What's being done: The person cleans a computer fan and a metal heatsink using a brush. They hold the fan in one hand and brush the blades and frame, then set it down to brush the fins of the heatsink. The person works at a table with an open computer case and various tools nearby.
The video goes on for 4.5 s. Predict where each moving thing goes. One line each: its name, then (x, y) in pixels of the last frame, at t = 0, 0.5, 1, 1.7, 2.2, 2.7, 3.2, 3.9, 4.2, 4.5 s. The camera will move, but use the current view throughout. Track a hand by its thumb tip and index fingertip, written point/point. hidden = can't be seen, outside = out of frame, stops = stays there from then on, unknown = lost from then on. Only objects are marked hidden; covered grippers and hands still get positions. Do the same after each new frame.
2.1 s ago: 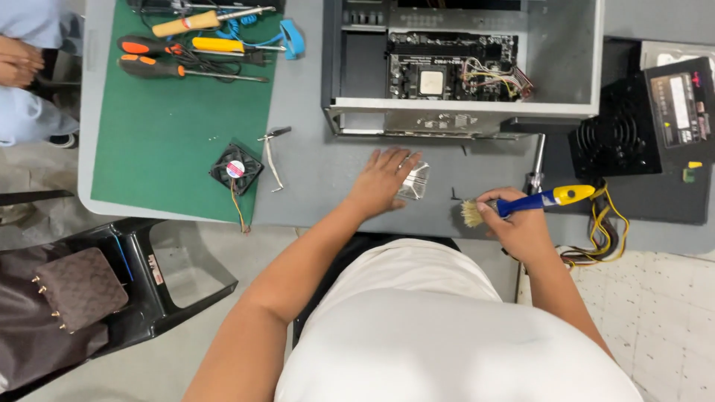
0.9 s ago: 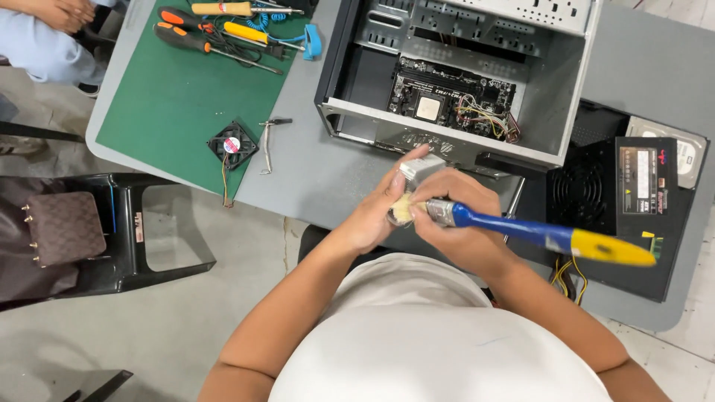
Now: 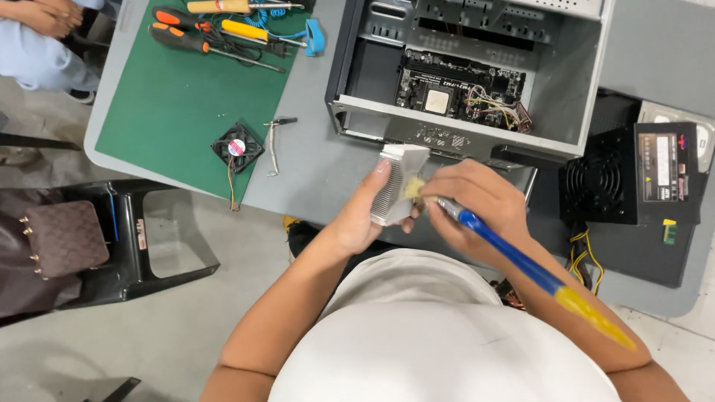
silver finned metal heatsink: (399, 184) (370, 184) (373, 189) (370, 176) (374, 169) (380, 167) (375, 166) (379, 152) (389, 165) (388, 166)
blue and yellow paintbrush: (512, 255) (472, 273) (488, 242) (450, 261) (461, 258) (482, 246) (527, 228) (482, 240) (485, 256) (486, 250)
left hand: (390, 161)/(422, 177) (339, 149)/(397, 133) (359, 174)/(380, 151) (377, 175)/(369, 159) (382, 167)/(372, 143) (362, 141)/(381, 128) (347, 131)/(378, 133) (349, 130)/(373, 116) (369, 150)/(383, 133) (372, 151)/(385, 134)
right hand: (426, 198)/(422, 195) (380, 206)/(374, 200) (395, 193)/(390, 182) (396, 204)/(387, 191) (397, 190)/(387, 189) (421, 171)/(409, 173) (441, 166)/(438, 164) (407, 191)/(407, 191) stops

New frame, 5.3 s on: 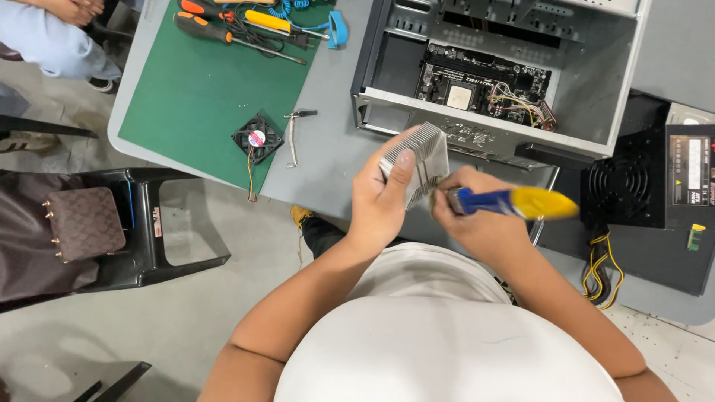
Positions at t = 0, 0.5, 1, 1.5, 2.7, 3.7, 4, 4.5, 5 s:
silver finned metal heatsink: (419, 165) (412, 153) (419, 170) (431, 169) (404, 147) (426, 169) (427, 171) (428, 190) (435, 191)
blue and yellow paintbrush: (495, 202) (545, 227) (545, 233) (565, 254) (572, 269) (551, 264) (537, 278) (498, 301) (521, 305)
left hand: (406, 154)/(413, 129) (360, 124)/(407, 90) (377, 137)/(431, 116) (403, 155)/(441, 123) (361, 112)/(416, 94) (403, 141)/(443, 124) (414, 132)/(452, 131) (432, 142)/(456, 167) (446, 142)/(468, 173)
right hand: (433, 196)/(442, 191) (425, 212)/(433, 194) (426, 219)/(434, 206) (439, 207)/(449, 201) (454, 203)/(460, 204) (433, 206)/(440, 199) (430, 207)/(439, 196) (431, 222)/(437, 211) (428, 226)/(432, 221)

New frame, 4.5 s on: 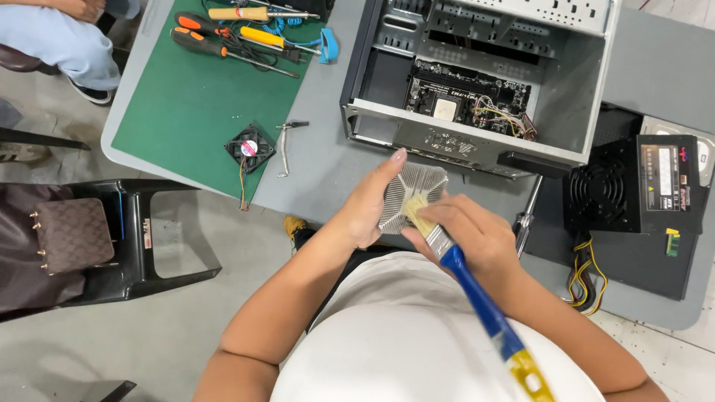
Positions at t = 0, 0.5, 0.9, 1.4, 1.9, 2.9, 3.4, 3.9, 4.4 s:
silver finned metal heatsink: (411, 195) (418, 196) (421, 189) (415, 186) (422, 185) (433, 201) (420, 183) (431, 178) (429, 174)
blue and yellow paintbrush: (478, 299) (500, 302) (489, 296) (509, 259) (526, 255) (564, 267) (492, 297) (507, 296) (517, 281)
left hand: (413, 148)/(438, 174) (427, 149)/(450, 179) (433, 149)/(455, 184) (419, 130)/(440, 155) (416, 155)/(436, 174) (457, 185)/(453, 222) (417, 142)/(442, 170) (430, 155)/(438, 191) (420, 159)/(439, 180)
right hand: (414, 224)/(418, 214) (410, 229)/(415, 223) (416, 216)/(416, 210) (435, 173)/(443, 167) (443, 167)/(450, 166) (463, 170)/(471, 180) (415, 227)/(415, 219) (420, 217)/(432, 216) (424, 201)/(434, 202)

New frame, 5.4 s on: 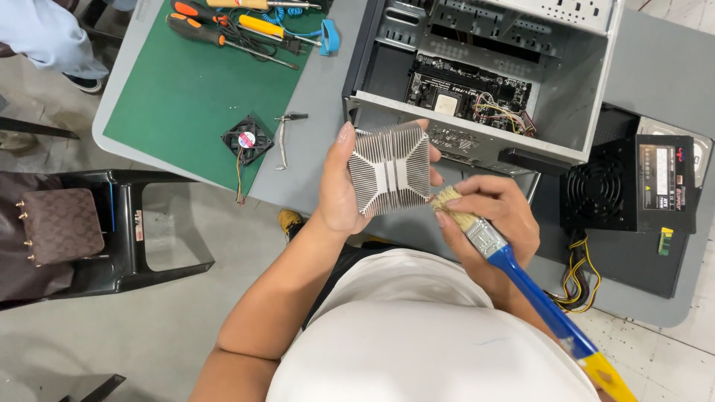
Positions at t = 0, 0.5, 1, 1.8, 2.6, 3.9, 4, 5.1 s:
silver finned metal heatsink: (389, 170) (385, 174) (404, 187) (409, 187) (416, 188) (408, 192) (404, 194) (393, 171)
blue and yellow paintbrush: (533, 294) (534, 281) (512, 270) (515, 254) (524, 240) (509, 270) (507, 260) (520, 235)
left hand: (352, 125)/(429, 123) (349, 130)/(422, 128) (383, 143)/(419, 151) (411, 142)/(426, 162) (400, 156)/(417, 178) (390, 165)/(405, 171) (388, 166)/(408, 173) (368, 135)/(416, 136)
right hand: (439, 212)/(449, 202) (448, 207)/(450, 189) (451, 193)/(457, 181) (453, 219)/(442, 206) (420, 226)/(430, 214) (420, 231)/(423, 227) (425, 216)/(427, 215) (424, 190)/(431, 190)

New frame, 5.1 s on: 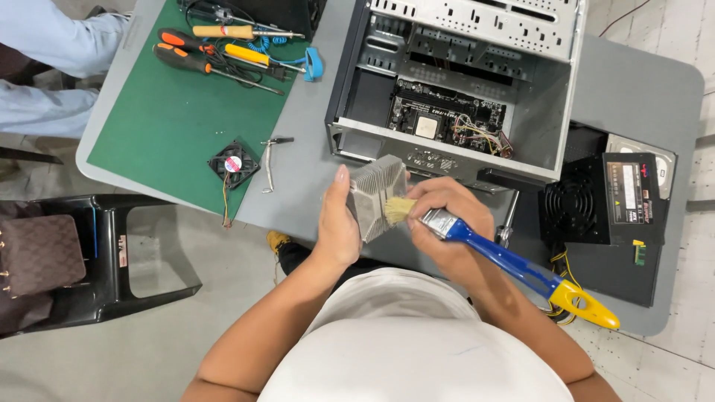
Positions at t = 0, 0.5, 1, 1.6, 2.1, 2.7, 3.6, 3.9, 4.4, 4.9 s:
silver finned metal heatsink: (377, 197) (371, 189) (372, 188) (385, 191) (381, 182) (387, 139) (377, 156) (381, 152) (391, 135) (399, 146)
blue and yellow paintbrush: (498, 257) (480, 294) (478, 290) (491, 286) (463, 299) (490, 211) (468, 240) (479, 236) (442, 258) (438, 230)
left hand: (351, 164)/(397, 162) (328, 159)/(393, 158) (330, 155)/(396, 161) (355, 156)/(409, 158) (353, 146)/(397, 144) (348, 104)/(417, 120) (356, 122)/(406, 122) (368, 129)/(402, 116) (391, 111)/(384, 85) (386, 136)/(385, 135)
right hand: (406, 215)/(413, 215) (402, 238)/(402, 237) (402, 239)/(401, 241) (433, 218)/(428, 222) (401, 218)/(399, 214) (390, 181)/(394, 183) (366, 176)/(373, 175) (378, 166)/(386, 168) (388, 167)/(385, 162) (409, 156)/(412, 147)

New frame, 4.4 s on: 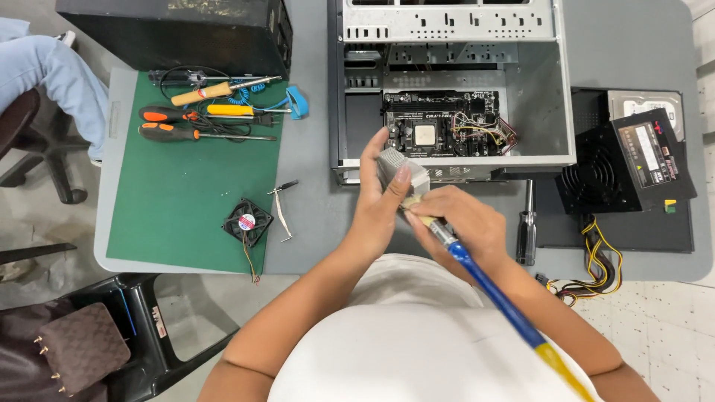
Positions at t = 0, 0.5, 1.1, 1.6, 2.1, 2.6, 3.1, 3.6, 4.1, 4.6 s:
silver finned metal heatsink: (406, 176) (410, 175) (422, 169) (435, 169) (428, 171) (420, 187) (430, 192) (431, 195) (425, 194) (414, 181)
blue and yellow paintbrush: (495, 296) (481, 265) (475, 271) (489, 279) (484, 272) (488, 263) (515, 262) (515, 261) (505, 250) (476, 257)
left hand: (403, 159)/(383, 124) (397, 171)/(393, 166) (404, 185)/(409, 164) (415, 189)/(417, 163) (409, 190)/(411, 166) (411, 187)/(414, 167) (425, 184)/(426, 166) (420, 187)/(424, 169) (411, 186)/(415, 167) (406, 175)/(407, 162)
right hand: (413, 214)/(409, 209) (431, 197)/(432, 186) (428, 205)/(432, 187) (439, 202)/(444, 202) (440, 198)/(436, 201) (432, 210)/(428, 209) (442, 204)/(437, 205) (455, 194)/(451, 197) (460, 190)/(447, 187) (433, 203)/(426, 201)

